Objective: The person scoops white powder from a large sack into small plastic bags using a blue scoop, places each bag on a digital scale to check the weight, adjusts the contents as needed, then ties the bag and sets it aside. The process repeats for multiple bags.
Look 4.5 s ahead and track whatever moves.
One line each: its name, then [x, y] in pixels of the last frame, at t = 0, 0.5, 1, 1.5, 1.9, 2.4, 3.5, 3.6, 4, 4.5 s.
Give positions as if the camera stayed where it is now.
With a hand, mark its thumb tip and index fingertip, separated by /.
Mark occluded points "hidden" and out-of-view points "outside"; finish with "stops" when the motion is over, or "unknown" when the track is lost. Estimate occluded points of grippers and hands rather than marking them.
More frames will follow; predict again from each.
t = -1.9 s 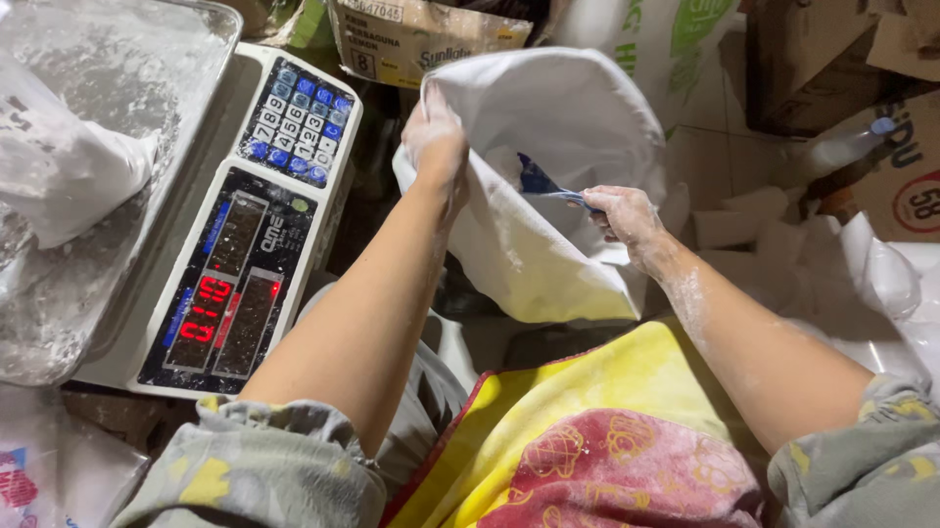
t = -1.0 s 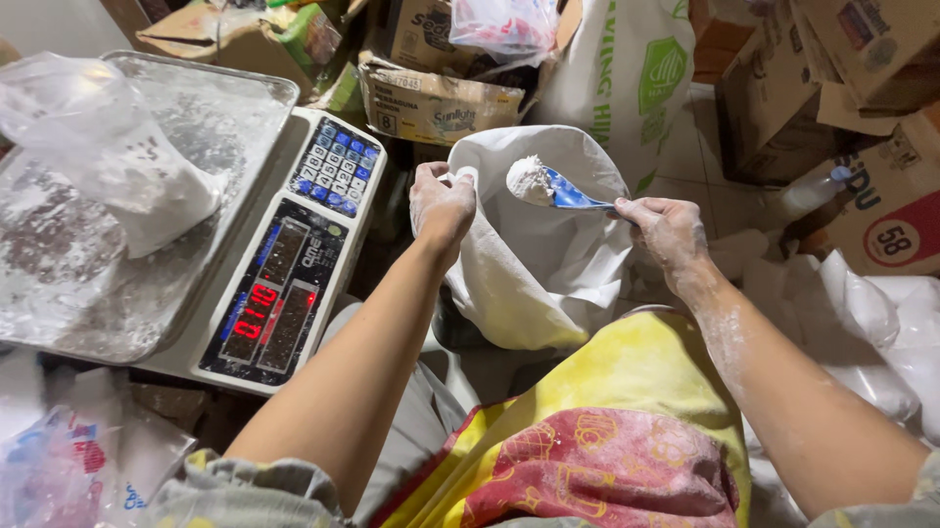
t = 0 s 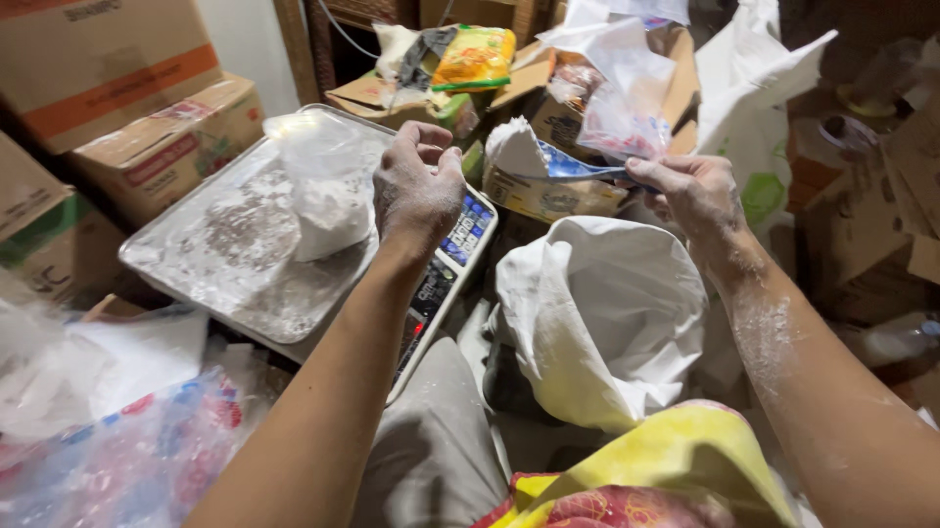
blue plastic scoop: [549, 161] [418, 96] [350, 118] [346, 127] [319, 143] [308, 122] [494, 224] [514, 240] [630, 279] [612, 310]
small clear plastic bag of powder: [323, 188] [323, 188] [318, 198] [321, 198] [318, 193] [317, 203] [335, 207] stops
left hand: [450, 155]/[441, 145] [263, 105]/[236, 112] [280, 156]/[231, 138] [274, 158]/[238, 133] [275, 154]/[234, 127] [285, 142]/[275, 129] [426, 169]/[418, 186] [448, 190]/[439, 206] [507, 259]/[494, 267] [591, 260]/[517, 251]
right hand: [636, 166]/[631, 178] [508, 83]/[507, 96] [430, 84]/[434, 91] [394, 87]/[408, 86] [356, 126]/[379, 134] [375, 134]/[379, 125] [563, 260]/[555, 272] [583, 279]/[575, 288] [682, 319]/[679, 325] [652, 322]/[649, 332]

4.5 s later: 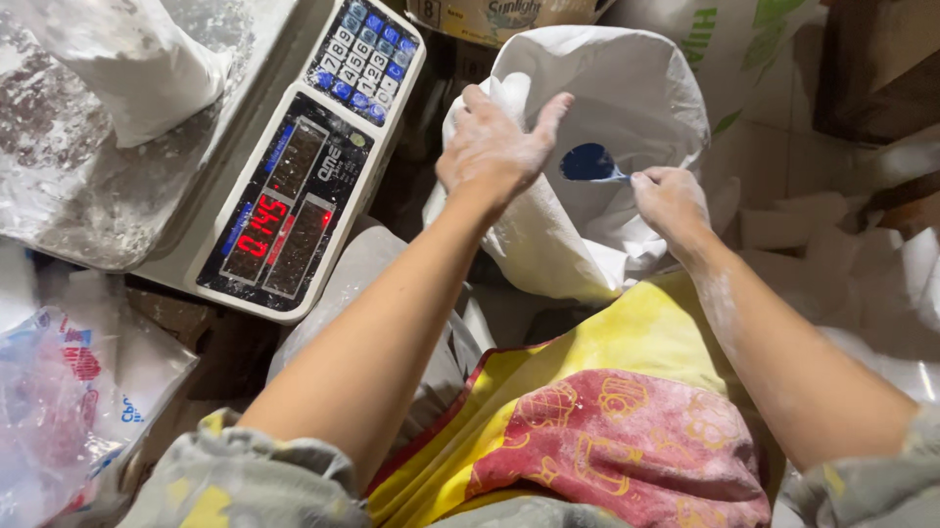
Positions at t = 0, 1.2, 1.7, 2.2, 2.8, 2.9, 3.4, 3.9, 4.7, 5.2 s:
blue plastic scoop: [592, 164] [533, 177] hidden hidden [562, 177] [572, 173] [607, 168] [630, 127] outside outside
large white powder sack: [580, 161] [585, 164] [590, 163] [597, 167] [575, 166] [574, 170] [573, 181] [574, 185] [545, 208] [545, 208]
left hand: [564, 102]/[469, 96] [498, 158]/[487, 156] [497, 151]/[501, 156] [521, 153]/[523, 148] [517, 174]/[484, 160] [519, 179]/[478, 162] [518, 175]/[480, 158] [518, 167]/[482, 143] [379, 22]/outside outside
right hand: [637, 176]/[634, 188] [550, 197]/[553, 197] [540, 196]/[532, 198] [537, 195]/[525, 199] [605, 184]/[602, 195] [617, 183]/[614, 193] [663, 185]/[657, 190] [703, 144]/[697, 157] outside outside

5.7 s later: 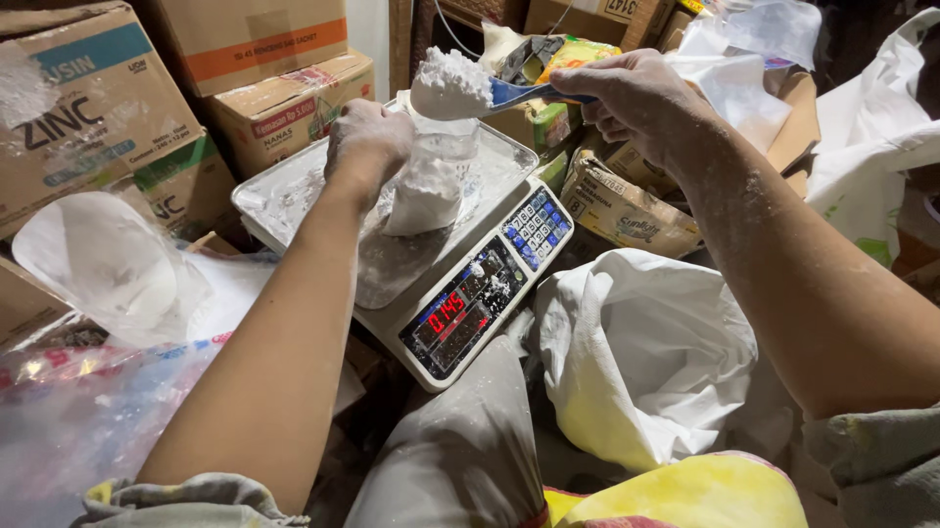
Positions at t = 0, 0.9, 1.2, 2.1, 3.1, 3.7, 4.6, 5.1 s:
blue plastic scoop: [488, 95] [468, 97] [458, 107] [470, 84] [480, 68] [481, 67] [582, 106] [586, 169]
small clear plastic bag of powder: [429, 173] [428, 162] [431, 166] [432, 164] [441, 173] [441, 173] [428, 115] [423, 142]
left hand: [395, 122]/[387, 123] [396, 113]/[408, 126] [400, 110]/[410, 128] [401, 106]/[409, 127] [421, 129]/[433, 103] [411, 125]/[430, 112] [418, 34]/[417, 52] unknown
right hand: [555, 79]/[565, 101] [499, 84]/[507, 70] [495, 89]/[494, 80] [541, 105]/[535, 90] [551, 96]/[551, 86] [551, 97]/[555, 83] [649, 153]/[646, 146] [651, 212]/[647, 208]

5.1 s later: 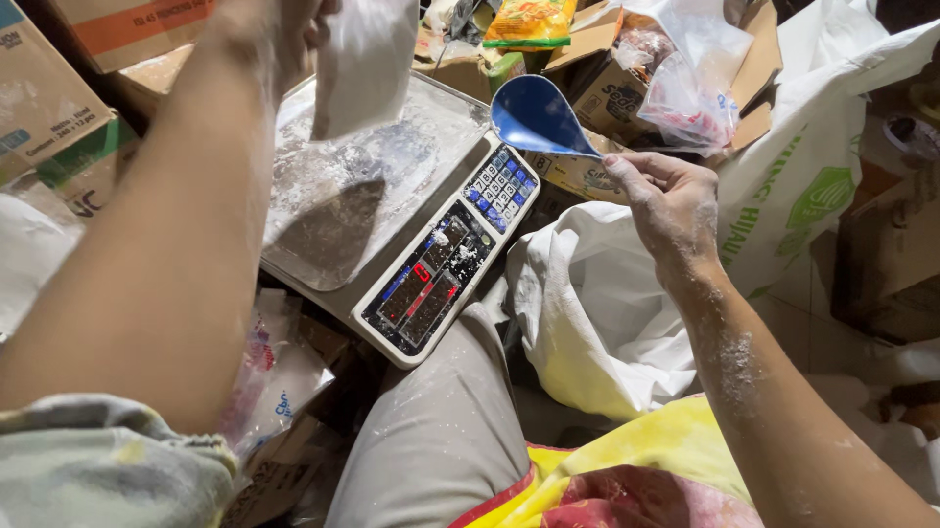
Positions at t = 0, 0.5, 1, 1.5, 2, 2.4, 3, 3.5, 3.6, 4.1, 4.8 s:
blue plastic scoop: [542, 120] [519, 135] [507, 182] [543, 294] [530, 277] [531, 280] [535, 285] [555, 284] [568, 282] [608, 281] [545, 249]
small clear plastic bag of powder: [364, 105] [365, 131] [368, 126] [379, 152] stops
right hand: [613, 162]/[609, 158] [590, 170]/[586, 170] [584, 202]/[581, 202] [608, 291]/[616, 295] [581, 301]/[581, 308] [575, 304]/[575, 306] [578, 307]/[578, 308] [599, 310]/[597, 314] [610, 311]/[608, 315] [640, 310]/[634, 315] [585, 272]/[580, 280]

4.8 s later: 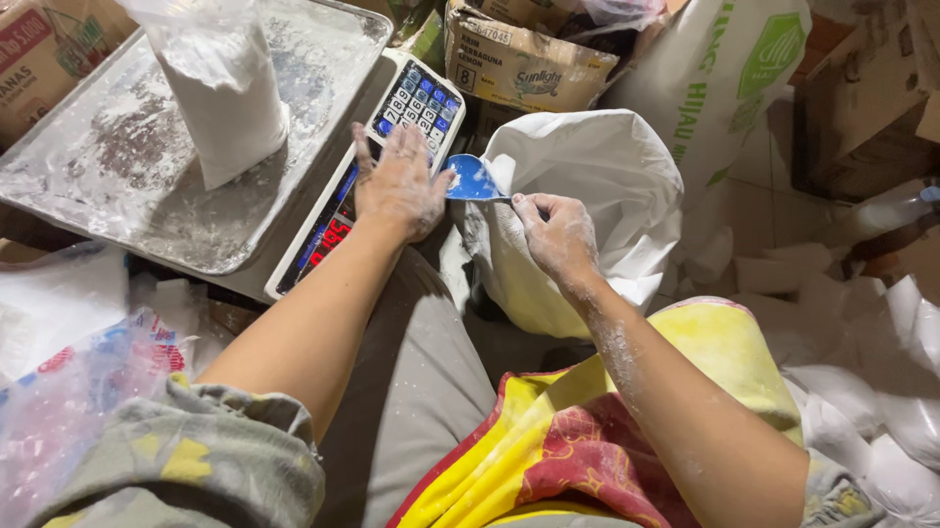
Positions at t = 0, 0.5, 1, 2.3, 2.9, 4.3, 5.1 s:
blue plastic scoop: [472, 180] [475, 200] [441, 253] [561, 204] [562, 211] hidden hidden
large white powder sack: [576, 220] [576, 220] [576, 220] [576, 220] [580, 194] [601, 197] [614, 199]
left hand: [443, 170]/[412, 130] [466, 230]/[440, 193] [376, 279]/[297, 241] [524, 164]/[500, 128] [536, 167]/[527, 133] [556, 222]/[565, 148] [580, 152]/[578, 68]
right hand: [518, 199]/[515, 208] [529, 217]/[530, 220] [511, 256]/[513, 261] [631, 234]/[628, 245] [609, 215]/[609, 228] [510, 241]/[513, 244] [604, 215]/[596, 220]

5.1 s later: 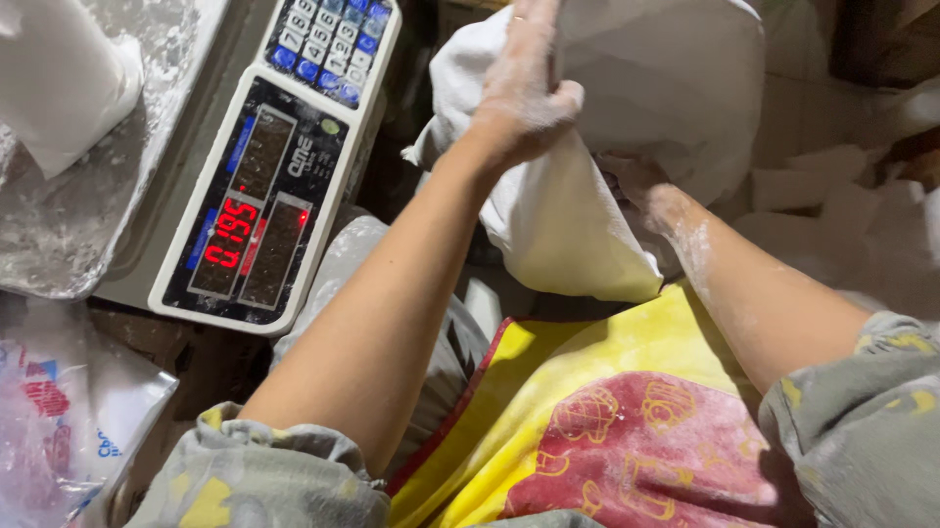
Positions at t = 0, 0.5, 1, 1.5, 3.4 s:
blue plastic scoop: hidden [585, 145] [585, 148] [597, 95] outside
small clear plastic bag of powder: [62, 81] [62, 81] [62, 81] [62, 81] [35, 56]
large white powder sack: [602, 147] [560, 169] [544, 188] [539, 202] [489, 213]
left hand: [561, 90]/outside [477, 136]/[461, 73] [474, 171]/[467, 114] [464, 138]/[459, 98] outside
right hand: [597, 158]/[588, 164] [648, 169]/[634, 173] [667, 171]/[642, 183] [705, 106]/[675, 121] outside

